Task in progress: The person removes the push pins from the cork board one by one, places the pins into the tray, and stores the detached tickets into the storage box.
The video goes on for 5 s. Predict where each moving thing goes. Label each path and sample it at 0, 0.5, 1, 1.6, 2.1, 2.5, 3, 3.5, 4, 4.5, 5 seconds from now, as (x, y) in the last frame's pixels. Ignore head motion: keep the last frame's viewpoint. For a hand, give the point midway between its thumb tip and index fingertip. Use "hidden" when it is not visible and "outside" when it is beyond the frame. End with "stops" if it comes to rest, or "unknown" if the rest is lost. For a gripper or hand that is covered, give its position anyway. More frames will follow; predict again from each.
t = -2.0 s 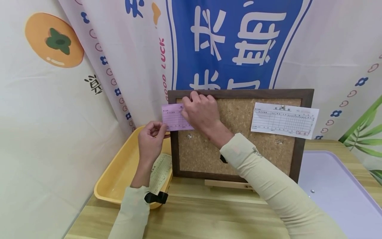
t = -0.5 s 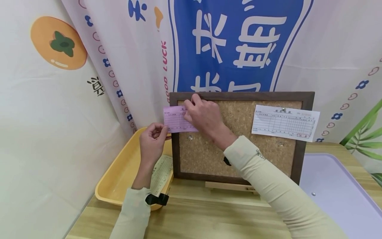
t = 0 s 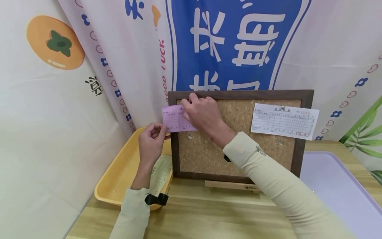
pink paper ticket: (186, 119) (184, 119) (184, 120) (186, 119) (187, 124) (179, 133) (165, 144) (153, 155) (148, 161) (149, 164) (149, 175)
left hand: (162, 127) (162, 127) (162, 128) (161, 128) (160, 133) (150, 141) (136, 149) (126, 157) (121, 163) (124, 165) (139, 163)
right hand: (179, 107) (181, 107) (182, 107) (183, 113) (195, 126) (221, 137) (267, 150) (300, 163) (314, 179) (318, 183) (316, 184)

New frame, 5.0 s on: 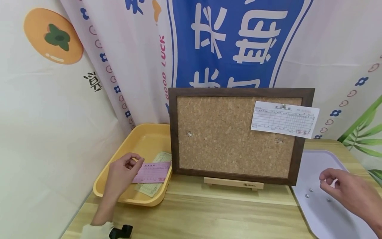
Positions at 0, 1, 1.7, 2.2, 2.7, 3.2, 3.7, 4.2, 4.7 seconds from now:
left hand: (138, 160) (207, 147) (240, 135) (246, 128) stops
right hand: (315, 182) (305, 153) (289, 126) (283, 109) (283, 106) (282, 104) (280, 105) (277, 106) (277, 107)

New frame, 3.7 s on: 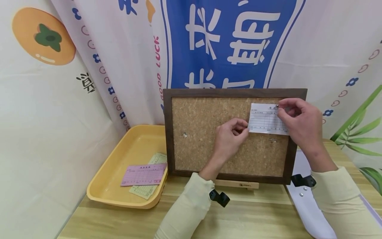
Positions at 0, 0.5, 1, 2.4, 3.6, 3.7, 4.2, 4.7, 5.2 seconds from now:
white paper ticket: (280, 120) (279, 120) (279, 120) (278, 120) (278, 120) (278, 120) (277, 120) (276, 120) (268, 121)
left hand: (243, 128) (242, 128) (242, 128) (242, 128) (241, 128) (241, 128) (241, 128) (240, 127) (233, 127)
right hand: (274, 106) (271, 106) (271, 108) (270, 109) (270, 107) (271, 107) (271, 108) (273, 112) (281, 120)

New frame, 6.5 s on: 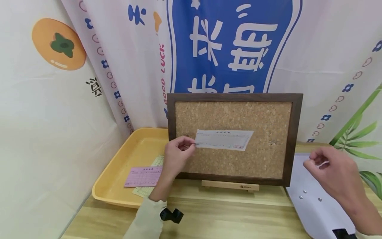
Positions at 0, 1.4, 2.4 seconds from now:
white paper ticket: (223, 139) (153, 160) (148, 173)
left hand: (190, 145) (127, 164) (125, 166)
right hand: (306, 160) (314, 184) (313, 189)

